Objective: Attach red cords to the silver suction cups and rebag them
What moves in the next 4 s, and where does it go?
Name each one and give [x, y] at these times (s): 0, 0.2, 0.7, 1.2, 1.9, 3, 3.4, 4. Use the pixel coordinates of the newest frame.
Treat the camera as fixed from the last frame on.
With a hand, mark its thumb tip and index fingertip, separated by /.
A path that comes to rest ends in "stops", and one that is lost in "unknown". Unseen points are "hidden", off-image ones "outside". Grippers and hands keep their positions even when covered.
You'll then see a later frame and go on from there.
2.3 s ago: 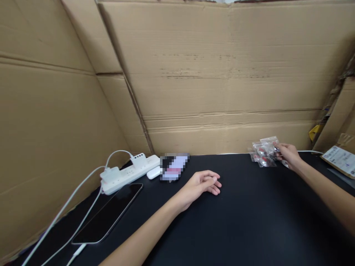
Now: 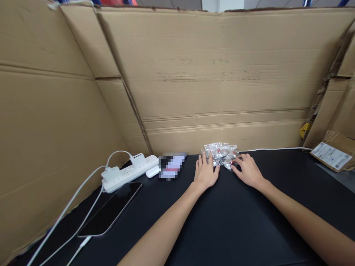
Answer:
small clear plastic bag: [223, 162] [224, 172] [221, 181] [222, 177] [222, 172] [211, 174] [213, 167] [204, 169]
silver suction cup: hidden hidden hidden hidden hidden [233, 166] [227, 172] [231, 177]
red cord loop: hidden hidden hidden hidden hidden [237, 166] [231, 172] [231, 179]
left hand: [218, 164]/[211, 153] [220, 165]/[219, 163] [222, 177]/[219, 178] [227, 179]/[224, 172] [221, 176]/[222, 166] [205, 167]/[204, 169] [219, 176]/[219, 163] [219, 173]/[221, 179]
right hand: [233, 166]/[233, 163] [231, 174]/[229, 171] [227, 177]/[225, 171] [231, 170]/[227, 174] [233, 165]/[230, 164] [235, 162]/[237, 168] [230, 167]/[235, 174] [230, 168]/[237, 176]

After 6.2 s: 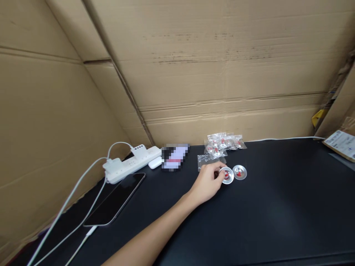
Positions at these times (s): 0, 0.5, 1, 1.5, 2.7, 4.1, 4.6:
red cord loop: [226, 175] [227, 175] [221, 174] hidden [230, 182] stops
left hand: [226, 171]/[231, 172] [227, 171]/[231, 171] [224, 169]/[229, 169] [226, 169]/[231, 171] [221, 170]/[221, 173] [226, 174]/[231, 173] [223, 173]/[222, 174]

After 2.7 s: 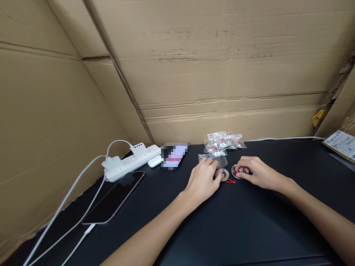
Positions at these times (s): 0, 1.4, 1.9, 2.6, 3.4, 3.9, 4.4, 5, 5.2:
silver suction cup: [223, 174] [223, 175] [221, 174] [220, 174] [221, 175] [223, 168] [227, 165] [231, 167] [232, 166]
red cord loop: [240, 170] [237, 168] hidden hidden hidden hidden [235, 165] stops
left hand: [220, 170]/[220, 173] [225, 174]/[231, 173] [222, 172]/[222, 173] [218, 168]/[218, 173] [219, 169]/[219, 173] [223, 163]/[222, 166] [231, 167]/[232, 166] [235, 169]/[236, 167] [235, 169]/[239, 168]
right hand: [238, 173]/[238, 176] [237, 171]/[235, 169] [232, 179]/[229, 182] [232, 179]/[234, 183] [229, 185]/[233, 186] [231, 171]/[232, 175] [233, 167]/[231, 164] [237, 166]/[234, 169] [237, 166]/[234, 169]

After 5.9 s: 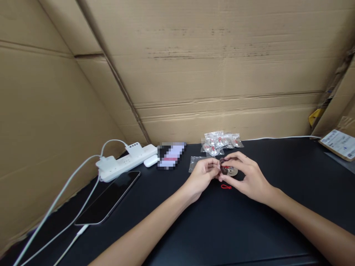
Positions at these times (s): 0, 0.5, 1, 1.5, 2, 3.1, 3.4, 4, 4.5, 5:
silver suction cup: [232, 170] [232, 170] [232, 170] [232, 170] [232, 170] [220, 165] [222, 166] [225, 165] [224, 167] [223, 167]
silver suction cup: [223, 166] [226, 168] [221, 169] [215, 168] [217, 173] [218, 176] hidden hidden hidden hidden
red cord loop: [225, 168] [224, 167] [216, 167] [210, 167] [212, 170] hidden hidden hidden hidden hidden
red cord loop: [226, 187] [226, 187] [226, 187] [223, 188] [238, 164] [233, 157] [226, 165] [232, 165] [230, 169] [228, 169]
left hand: [229, 168]/[224, 170] [224, 161]/[223, 164] [222, 164]/[224, 170] [215, 166]/[217, 167] [217, 170]/[220, 172] [221, 166]/[221, 166] [226, 167]/[226, 165] [231, 168]/[228, 163] [230, 169]/[227, 165] [224, 172]/[220, 166]
right hand: [225, 175]/[222, 169] [227, 174]/[225, 159] [225, 176]/[221, 159] [226, 185]/[227, 190] [234, 164]/[233, 168] [234, 159]/[232, 155] [230, 167]/[225, 167] [231, 166]/[228, 169] [230, 168]/[226, 172] [224, 175]/[226, 167]

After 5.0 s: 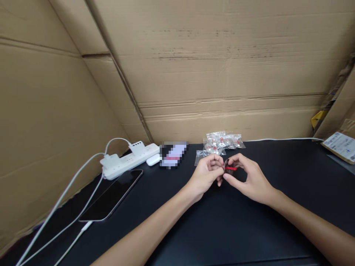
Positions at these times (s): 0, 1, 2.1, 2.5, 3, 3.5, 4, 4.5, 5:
silver suction cup: [226, 166] [235, 162] [229, 162] [231, 163] [228, 168] [228, 167] [228, 172] [229, 173] [229, 188]
silver suction cup: hidden [218, 172] [225, 164] [226, 164] [225, 168] [226, 167] [226, 173] [227, 174] [227, 189]
red cord loop: [231, 168] [235, 160] [234, 156] [233, 160] [230, 166] [232, 165] [231, 172] [233, 169] [233, 188]
left hand: [227, 172]/[223, 166] [219, 171]/[219, 169] [226, 160]/[230, 161] [226, 160]/[229, 156] [228, 165]/[229, 160] [228, 164]/[231, 160] [231, 169]/[233, 166] [232, 168]/[232, 170] [234, 181]/[236, 186]
right hand: [227, 175]/[229, 167] [237, 153]/[232, 160] [230, 169]/[226, 157] [231, 166]/[229, 151] [229, 167]/[231, 167] [233, 166]/[237, 172] [229, 174]/[238, 180] [234, 165]/[236, 166] [232, 186]/[223, 186]

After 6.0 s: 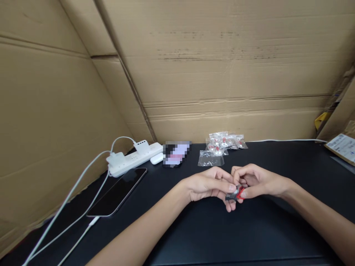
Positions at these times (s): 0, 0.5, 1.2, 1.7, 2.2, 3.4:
small clear plastic bag: [211, 157] [211, 157] [211, 157] [212, 158] [220, 161] [222, 156]
silver suction cup: [235, 194] [231, 180] [230, 174] [235, 152] [230, 157] [233, 156]
silver suction cup: [232, 194] [229, 180] [228, 175] [234, 152] [229, 158] [232, 156]
red cord loop: [241, 194] [236, 179] [235, 174] [239, 154] [233, 161] [237, 157]
left hand: [237, 191]/[243, 194] [231, 174]/[238, 184] [230, 160]/[236, 179] [209, 161]/[201, 160] [218, 161]/[215, 151] [220, 151]/[218, 148]
right hand: [241, 200]/[239, 191] [237, 180]/[235, 182] [236, 175]/[235, 177] [239, 155]/[241, 159] [232, 159]/[234, 163] [237, 157]/[241, 162]

